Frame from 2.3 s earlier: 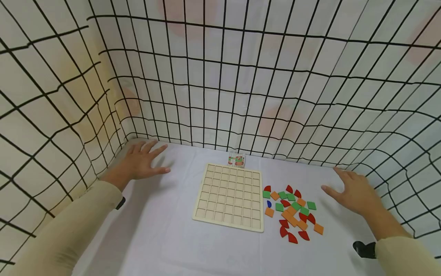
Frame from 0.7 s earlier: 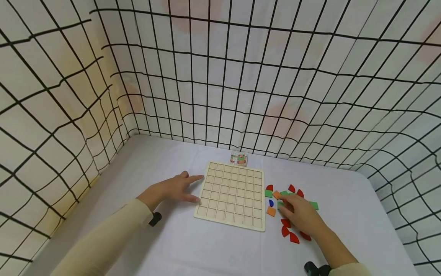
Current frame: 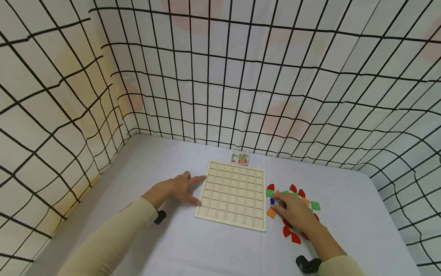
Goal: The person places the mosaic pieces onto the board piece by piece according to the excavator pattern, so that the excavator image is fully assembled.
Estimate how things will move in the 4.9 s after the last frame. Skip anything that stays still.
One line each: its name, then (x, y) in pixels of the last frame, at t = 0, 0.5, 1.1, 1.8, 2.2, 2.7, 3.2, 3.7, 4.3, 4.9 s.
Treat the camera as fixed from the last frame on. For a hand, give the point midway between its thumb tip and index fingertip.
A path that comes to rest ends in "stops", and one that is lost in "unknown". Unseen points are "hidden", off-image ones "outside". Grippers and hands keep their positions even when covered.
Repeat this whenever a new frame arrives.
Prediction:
blue semicircle piece: (272, 202) (272, 201) (266, 190) (261, 186) stops
right hand: (273, 202) (272, 203) (267, 191) (262, 187) (262, 188) (274, 184) (281, 196) stops

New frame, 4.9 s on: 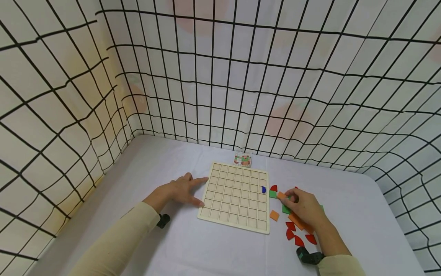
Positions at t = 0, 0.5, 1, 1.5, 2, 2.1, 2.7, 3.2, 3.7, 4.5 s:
orange square piece: (281, 196) (273, 195) (263, 197) stops
right hand: (285, 198) (277, 196) (267, 198) (267, 198) (266, 198) (266, 198) (277, 195) (296, 190) (299, 191) (295, 190)

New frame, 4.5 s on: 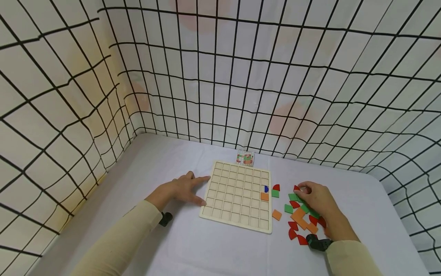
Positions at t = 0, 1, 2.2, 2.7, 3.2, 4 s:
red quarter-circle piece: (297, 188) (291, 190) (266, 203) stops
right hand: (298, 190) (291, 192) (267, 204) (265, 206) (265, 206) (282, 189)

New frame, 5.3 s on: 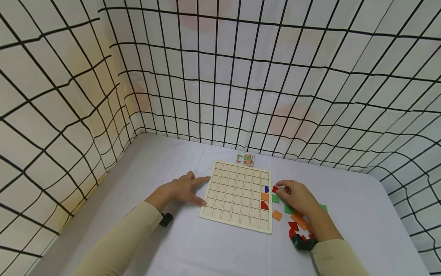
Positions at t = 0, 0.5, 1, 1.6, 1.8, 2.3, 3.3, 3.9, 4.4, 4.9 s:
red quarter-circle piece: (275, 189) (277, 189) (281, 191) (281, 192) (281, 191) (277, 197) (266, 212) stops
right hand: (278, 188) (277, 190) (283, 193) (281, 193) (282, 193) (277, 200) (267, 215) (266, 214) (285, 203) (280, 201)

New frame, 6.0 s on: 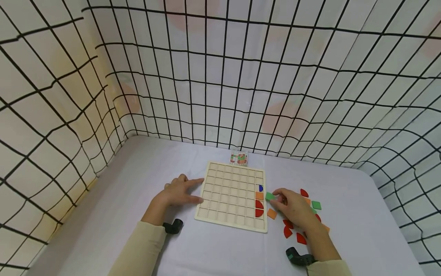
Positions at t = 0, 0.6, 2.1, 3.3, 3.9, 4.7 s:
green square piece: (270, 197) (262, 198) (251, 194) stops
green square piece: hidden hidden hidden (289, 196) (287, 193) (273, 189)
right hand: (273, 198) (266, 199) (256, 196) (293, 196) (291, 195) (277, 192)

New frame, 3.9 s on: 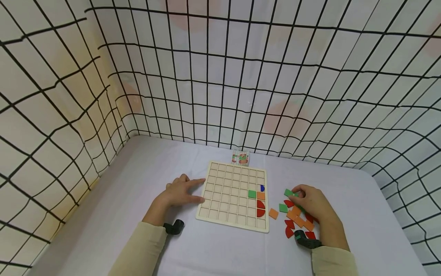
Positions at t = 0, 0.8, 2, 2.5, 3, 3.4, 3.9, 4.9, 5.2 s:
green square piece: (289, 193) (275, 189) (253, 187) stops
right hand: (293, 195) (279, 192) (258, 188) (258, 187) (276, 189) (298, 193) (307, 194) (307, 191) (305, 191)

